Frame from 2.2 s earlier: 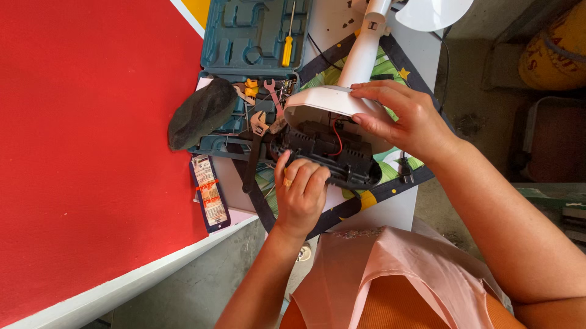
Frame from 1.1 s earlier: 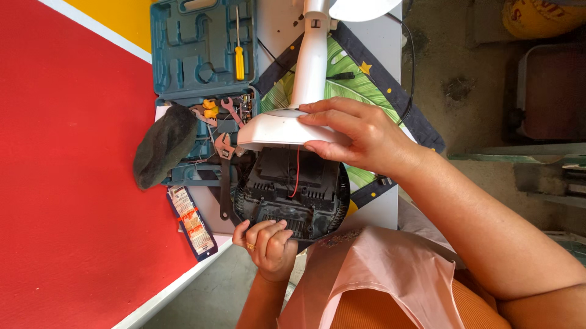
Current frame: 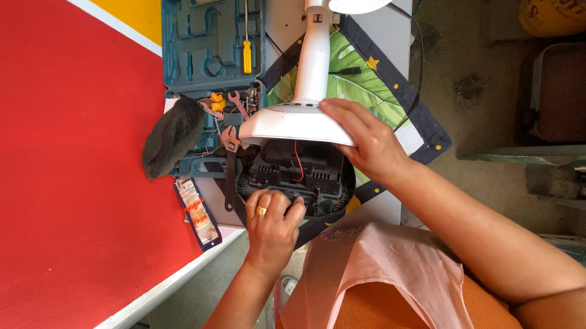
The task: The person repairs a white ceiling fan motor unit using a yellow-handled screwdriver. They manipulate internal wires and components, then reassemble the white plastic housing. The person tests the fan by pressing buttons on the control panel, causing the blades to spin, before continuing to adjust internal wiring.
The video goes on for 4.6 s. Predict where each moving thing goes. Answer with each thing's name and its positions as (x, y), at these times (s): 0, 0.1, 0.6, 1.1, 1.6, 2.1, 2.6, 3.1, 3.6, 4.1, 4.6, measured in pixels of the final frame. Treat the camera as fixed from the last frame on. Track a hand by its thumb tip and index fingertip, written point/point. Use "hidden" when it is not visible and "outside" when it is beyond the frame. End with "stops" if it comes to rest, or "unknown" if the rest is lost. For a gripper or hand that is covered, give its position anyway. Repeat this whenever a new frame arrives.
white electric fan: (304, 110) (307, 110) (310, 105) (305, 105) (310, 107) (312, 109) (311, 111) (301, 112) (304, 128) (292, 121) (288, 115)
black fan base cover: (296, 181) (297, 182) (297, 162) (293, 161) (290, 157) (290, 166) (291, 172) (287, 170) (312, 186) (294, 181) (293, 193)
left hand: (296, 207)/(303, 201) (298, 207)/(303, 201) (328, 191)/(342, 165) (346, 174)/(352, 153) (331, 169)/(337, 163) (319, 183)/(330, 174) (323, 189)/(331, 178) (342, 189)/(343, 176) (334, 203)/(305, 173) (279, 188)/(276, 188) (279, 214)/(279, 213)
right hand: (331, 140)/(324, 105) (342, 136)/(334, 104) (348, 140)/(346, 105) (343, 139)/(339, 107) (348, 152)/(325, 99) (352, 157)/(326, 99) (350, 158)/(324, 101) (343, 156)/(321, 106) (318, 165)/(303, 117) (272, 143)/(271, 111) (274, 135)/(275, 104)

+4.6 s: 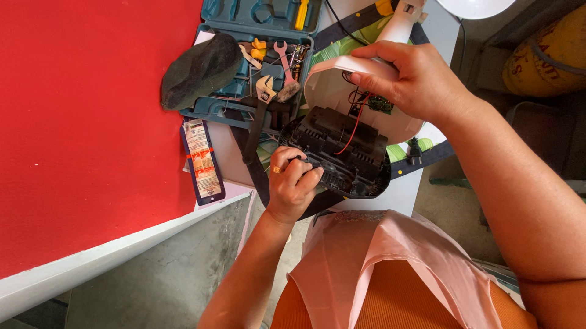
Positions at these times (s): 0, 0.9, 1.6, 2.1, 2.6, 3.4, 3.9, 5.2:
white electric fan: (371, 66) (361, 76) (369, 69) (372, 65) (378, 64) (376, 60) (376, 60) (381, 65)
black fan base cover: (337, 154) (354, 141) (351, 137) (350, 139) stops
black-handled adjustable wrench: (258, 117) (258, 117) (258, 117) (258, 117) (246, 99) (232, 99) (237, 100) (237, 100)
small clear plastic packet: (288, 91) (288, 91) (288, 91) (288, 91) (288, 91) (288, 91) (290, 84) (260, 115)
left hand: (314, 175)/(320, 171) (322, 144)/(331, 142) (325, 145)/(335, 145) (278, 127)/(263, 116) (253, 122)/(248, 110) (245, 102)/(234, 90) (290, 69)/(281, 72) (274, 72)/(271, 67)
right hand: (353, 82)/(357, 55) (377, 99)/(380, 77) (372, 130)/(391, 103) (369, 151)/(412, 91) (367, 161)/(420, 89) (372, 159)/(421, 84) (374, 159)/(420, 86) (364, 164)/(420, 88)

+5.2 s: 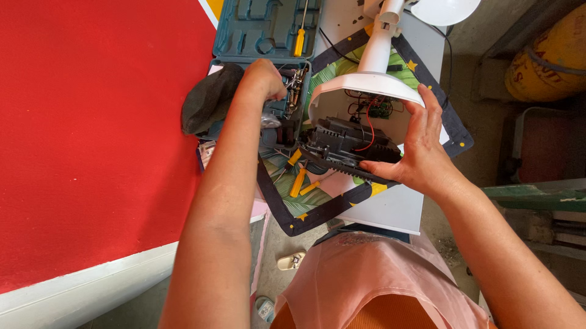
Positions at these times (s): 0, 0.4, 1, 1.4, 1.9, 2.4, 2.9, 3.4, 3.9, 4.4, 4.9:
black fan base cover: (350, 150) (351, 149) (353, 150) (354, 148) (355, 146) (353, 147) (355, 145) (358, 141) (360, 150) stops
silver open-end wrench: hidden (283, 94) (317, 89) (329, 122) (324, 123) (315, 110) (311, 111) (311, 107) (304, 111) (299, 118) (299, 118)
left hand: (279, 96)/(275, 92) (278, 103)/(276, 94) (321, 101)/(319, 95) (330, 131)/(328, 128) (325, 131)/(324, 127) (314, 119)/(316, 111) (313, 119)/(315, 112) (312, 117)/(311, 112) (310, 106)/(305, 101) (326, 242)/(340, 216) outside
right hand: (363, 169)/(407, 97) (365, 167)/(405, 96) (366, 167)/(408, 98) (365, 167)/(407, 98) (363, 164)/(407, 96) (366, 166)/(408, 95) (366, 162)/(404, 94) (377, 148)/(395, 104) (388, 106)/(393, 81) (395, 108)/(399, 89) (401, 104)/(404, 86)

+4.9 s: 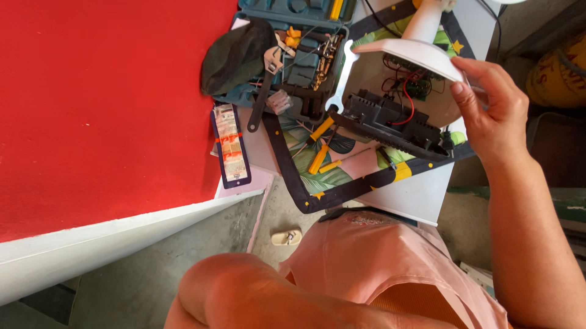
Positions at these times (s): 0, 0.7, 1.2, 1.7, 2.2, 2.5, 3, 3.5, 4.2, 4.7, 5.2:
white electric fan: (412, 48) (423, 53) (418, 51) (421, 46) (425, 49) (421, 52) (406, 50) (410, 47) (408, 48) (407, 45) (420, 53)
thin yellow-handled screwdriver: (341, 162) (341, 162) (341, 162) (341, 162) (359, 153) (341, 145) (381, 84) (385, 71) (387, 71) hidden hidden
left hand: outside/(422, 315) (304, 53)/(305, 47) (280, 103)/(277, 100) (324, 122)/(318, 121) (348, 153)/(349, 142) (340, 148)/(333, 143) (368, 87)/(370, 85) (369, 76)/(369, 75) (372, 74)/(372, 74) (376, 69)/(377, 75) (372, 64)/(373, 66)
right hand: (451, 81)/(457, 62) (465, 88)/(470, 68) (461, 85)/(466, 66) (470, 83)/(475, 62) (463, 85)/(469, 69) (458, 84)/(460, 70) (451, 80)/(453, 70) (452, 75)/(454, 64) (447, 74)/(448, 63) (447, 75)/(449, 63) (449, 82)/(456, 67)

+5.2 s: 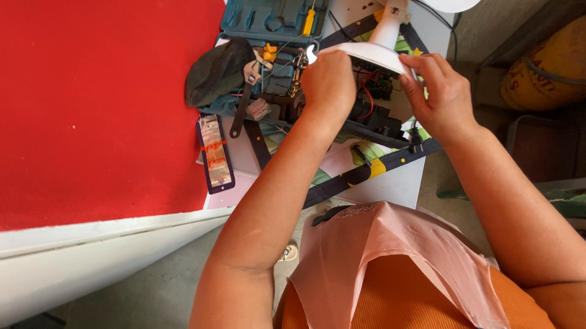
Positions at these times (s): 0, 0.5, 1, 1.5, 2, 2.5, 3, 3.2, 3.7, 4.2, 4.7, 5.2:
black fan base cover: (366, 123) (366, 123) (366, 123) (366, 123) (366, 123) (366, 123) (366, 123) (366, 123) (366, 123) (366, 123) (362, 116) (346, 145)
silver open-end wrench: (309, 58) (309, 58) (309, 58) (309, 58) (309, 58) (309, 58) (300, 73) (301, 79) (271, 92) (268, 126) (273, 148) (273, 148)
thin yellow-handled screwdriver: hidden hidden hidden hidden hidden (353, 86) (299, 83) (294, 86) (281, 96) (300, 137) (318, 174) (335, 208)
left hand: (337, 68)/(339, 71) (330, 92)/(332, 92) (331, 94)/(333, 94) (329, 88)/(332, 85) (332, 85)/(333, 81) (340, 96)/(342, 90) (308, 86)/(307, 80) (322, 84)/(303, 85) (292, 80)/(285, 84) (281, 114)/(275, 112) (367, 133)/(368, 113) (344, 180)/(348, 168)
right hand: (402, 76)/(406, 63) (401, 76)/(404, 59) (404, 72)/(406, 61) (408, 72)/(408, 62) (409, 72)/(409, 63) (384, 79)/(405, 59) (393, 74)/(405, 61) (396, 71)/(405, 59) (392, 75)/(402, 67) (394, 74)/(405, 65) stops

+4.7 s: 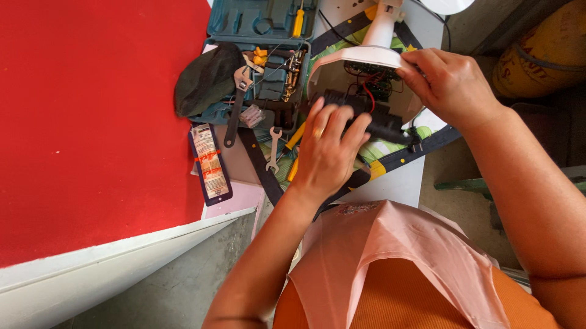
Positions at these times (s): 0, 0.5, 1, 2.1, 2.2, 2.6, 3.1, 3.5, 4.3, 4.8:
white electric fan: (370, 55) (366, 60) (354, 63) (356, 59) (360, 59) (366, 60) (368, 59) (372, 60) stops
black fan base cover: (363, 119) (347, 149) (345, 149) (339, 132) (338, 131) (341, 134) (345, 133) (348, 131) (350, 129) (357, 129)
black-handled adjustable wrench: (236, 105) (236, 105) (236, 105) (236, 106) (238, 106) (215, 79) (295, 74) (304, 99) (311, 109) (326, 94)
thin yellow-handled screwdriver: (319, 179) (338, 214) hidden (288, 174) stops
left hand: (368, 136)/(368, 116) (346, 185)/(350, 173) (357, 181)/(360, 165) (241, 123)/(227, 117) (243, 122)/(226, 117) (223, 97)/(224, 92) (315, 85)/(308, 80) (310, 110)/(308, 109) (313, 122)/(309, 100) (334, 112)/(326, 108)
right hand: (399, 72)/(410, 64) (398, 73)/(406, 64) (398, 86)/(374, 79) (360, 106)/(376, 83) (356, 109)/(377, 83) (345, 123)/(379, 76) (360, 109)/(381, 79) (360, 109)/(380, 78) (363, 107)/(382, 77) (354, 119)/(380, 79)

